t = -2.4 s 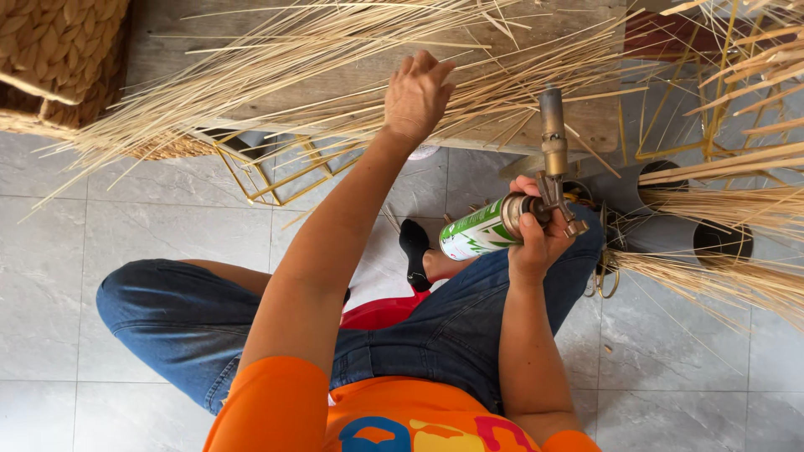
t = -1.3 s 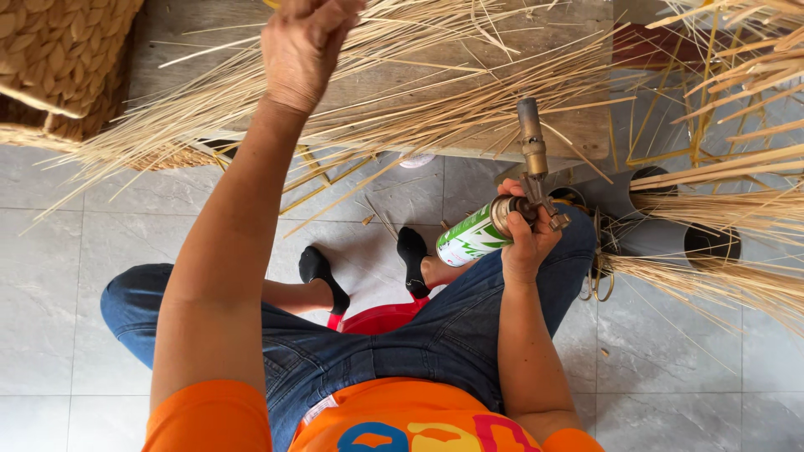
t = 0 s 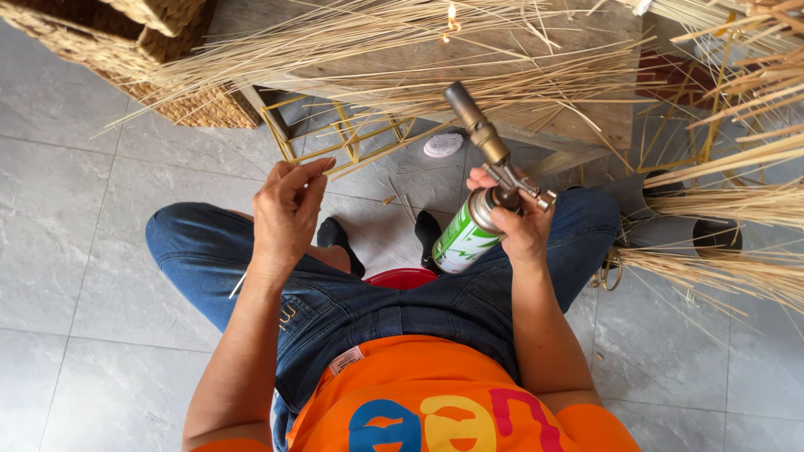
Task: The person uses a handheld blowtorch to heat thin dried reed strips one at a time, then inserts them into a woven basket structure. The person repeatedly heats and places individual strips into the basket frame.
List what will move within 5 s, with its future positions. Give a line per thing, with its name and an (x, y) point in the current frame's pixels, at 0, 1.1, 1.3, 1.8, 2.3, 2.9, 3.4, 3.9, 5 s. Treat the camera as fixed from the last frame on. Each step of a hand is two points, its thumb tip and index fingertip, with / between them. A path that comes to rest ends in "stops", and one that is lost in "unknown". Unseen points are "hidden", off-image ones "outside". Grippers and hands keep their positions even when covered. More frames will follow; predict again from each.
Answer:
blowtorch with green and white gas canister: (484, 211) (480, 213) (506, 199) (479, 214) (467, 218) (465, 222) (505, 200) (545, 206) (438, 190)
long thin reed strip: (314, 167) (341, 154) (340, 157) (321, 143) (386, 149) (331, 141) (317, 137) hidden hidden
left hand: (325, 179)/(329, 159) (332, 170)/(334, 157) (332, 176)/(334, 163) (322, 153)/(322, 146) (369, 150)/(365, 147) (334, 142)/(331, 141) (307, 142)/(303, 142) (422, 68)/(414, 63) (444, 243)/(426, 164)
right hand: (496, 211)/(489, 178) (495, 207)/(488, 180) (520, 192)/(516, 168) (492, 208)/(487, 183) (481, 212)/(470, 186) (475, 219)/(466, 191) (519, 195)/(516, 170) (561, 203)/(562, 178) (468, 187)/(485, 166)

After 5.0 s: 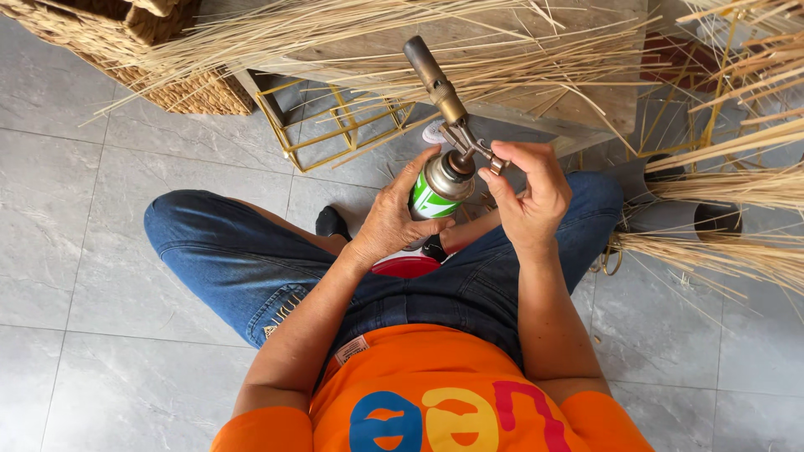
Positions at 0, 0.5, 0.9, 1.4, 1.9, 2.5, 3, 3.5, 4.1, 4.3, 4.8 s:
blowtorch with green and white gas canister: (448, 173) (447, 174) (448, 175) (426, 165) (404, 102) outside hidden hidden outside outside outside
left hand: (454, 227)/(436, 146) (451, 229)/(435, 148) (453, 230)/(435, 149) (433, 215)/(411, 138) (396, 144)/(380, 61) (334, 34)/outside (289, 10)/outside (277, 4)/outside outside outside (300, 16)/(299, 7)
right hand: (480, 169)/(500, 147) (477, 169)/(502, 147) (477, 171)/(503, 150) (438, 175)/(456, 129) (424, 78)/(426, 59) outside unknown

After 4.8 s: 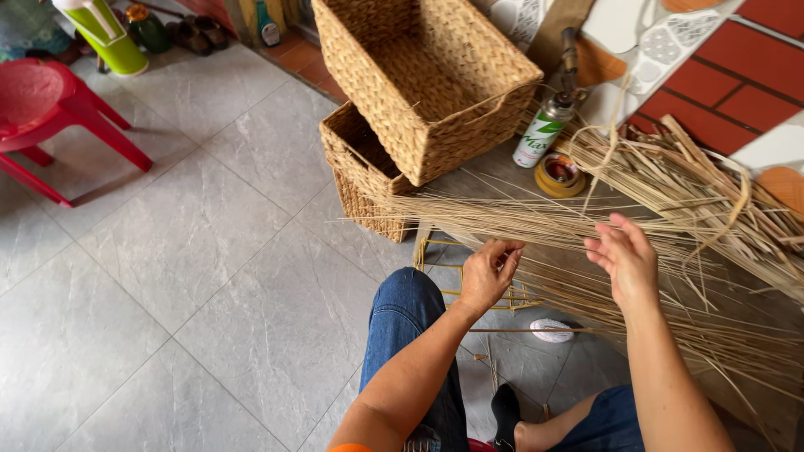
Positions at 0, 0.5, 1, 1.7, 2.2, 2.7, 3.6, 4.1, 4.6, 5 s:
bundle of dried reed strips: (590, 299) (590, 299) (590, 299) (590, 299) (590, 299) (590, 299) (639, 323) (640, 311) (630, 322) (624, 303)
left hand: (520, 251)/(521, 244) (526, 285)/(527, 279) (481, 294)/(483, 290) (531, 344)/(531, 339) (550, 373)/(560, 355) (558, 343)/(583, 301) (635, 346)/(641, 317) (648, 312)/(640, 308) (645, 332)/(643, 318) (649, 317)/(639, 304)
right hand: (607, 236)/(612, 217) (672, 357)/(677, 344) (672, 365)/(676, 353) (739, 406)/(731, 392) (733, 408)/(732, 401) (644, 344)/(645, 340) (695, 358)/(691, 348) (694, 364)/(692, 352) (691, 357)/(692, 346) (699, 358)/(703, 346)

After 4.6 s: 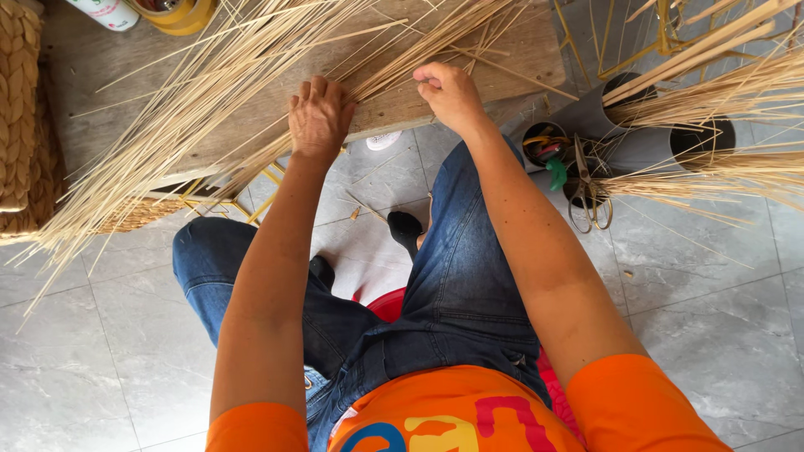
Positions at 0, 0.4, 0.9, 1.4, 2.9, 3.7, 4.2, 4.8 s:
bundle of dried reed strips: (374, 80) (351, 64) (327, 77) (333, 116) outside outside outside outside
left hand: (361, 96)/(345, 85) (351, 77)/(332, 74) (326, 93)/(309, 92) (327, 129)/(317, 142) outside outside outside outside
right hand: (411, 79)/(407, 64) (417, 71)/(414, 54) (430, 65)/(426, 44) (456, 36)/(448, 30) outside (429, 79)/(421, 69) (422, 83)/(415, 75) (416, 85)/(408, 78)

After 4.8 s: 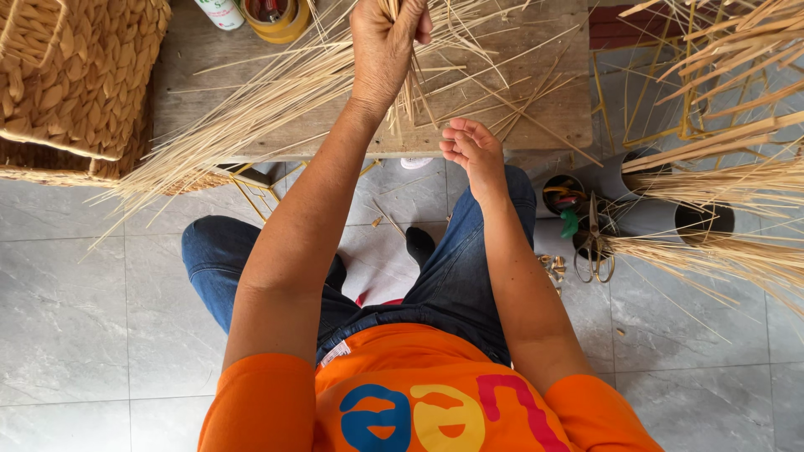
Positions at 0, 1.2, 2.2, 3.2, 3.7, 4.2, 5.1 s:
bundle of dried reed strips: (397, 19) (361, 73) (192, 159) (233, 135) (257, 132) (266, 127) (282, 132)
short reed strip: (534, 121) (534, 121) (533, 125) (516, 121) (493, 98) (452, 87) hidden
left hand: outside/(427, 22) (372, 77)/(394, 73) (250, 198)/(270, 200) (278, 197)/(294, 199) (289, 197)/(303, 199) (297, 197)/(311, 200) (302, 198)/(313, 203)
right hand: (459, 132)/(453, 124) (383, 181)/(373, 196) (531, 121)/(535, 108) (506, 111)/(512, 117) (491, 88)/(490, 92) (457, 83)/(450, 83) (402, 138)/(403, 124)

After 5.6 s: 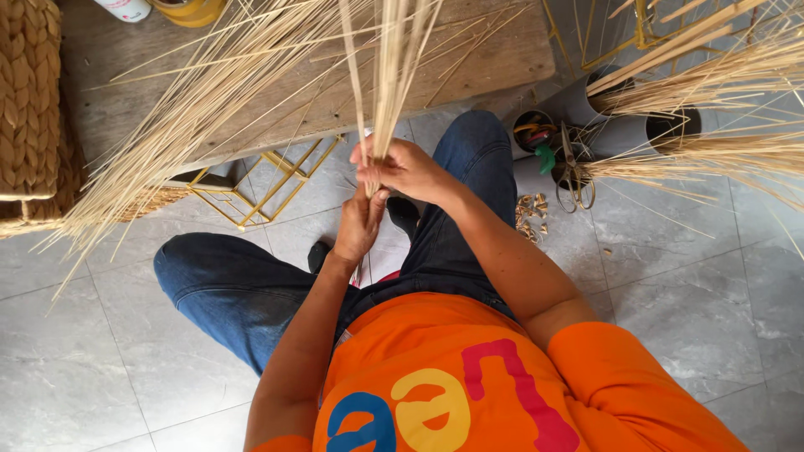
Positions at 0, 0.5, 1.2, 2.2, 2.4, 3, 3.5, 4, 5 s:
bundle of dried reed strips: (387, 107) (542, 83) (548, 89) (543, 80) (538, 78) (521, 73) (537, 49) outside outside
long thin reed strip: hidden hidden (336, 59) (360, 40) (370, 55) (388, 86) hidden hidden hidden
left hand: (385, 191)/(382, 187) (329, 129)/(323, 113) (252, 60)/(251, 62) (297, 95)/(296, 89) (294, 118)/(291, 119) (337, 146)/(339, 145) (397, 156)/(395, 147) (371, 122)/(361, 104) (318, 65)/(314, 70)
right hand: (361, 172)/(358, 165) (452, 127)/(452, 129) (445, 127)/(447, 130) (439, 125)/(440, 128) (440, 123)/(442, 127) (434, 123)/(431, 119) (445, 98)/(444, 103) outside outside

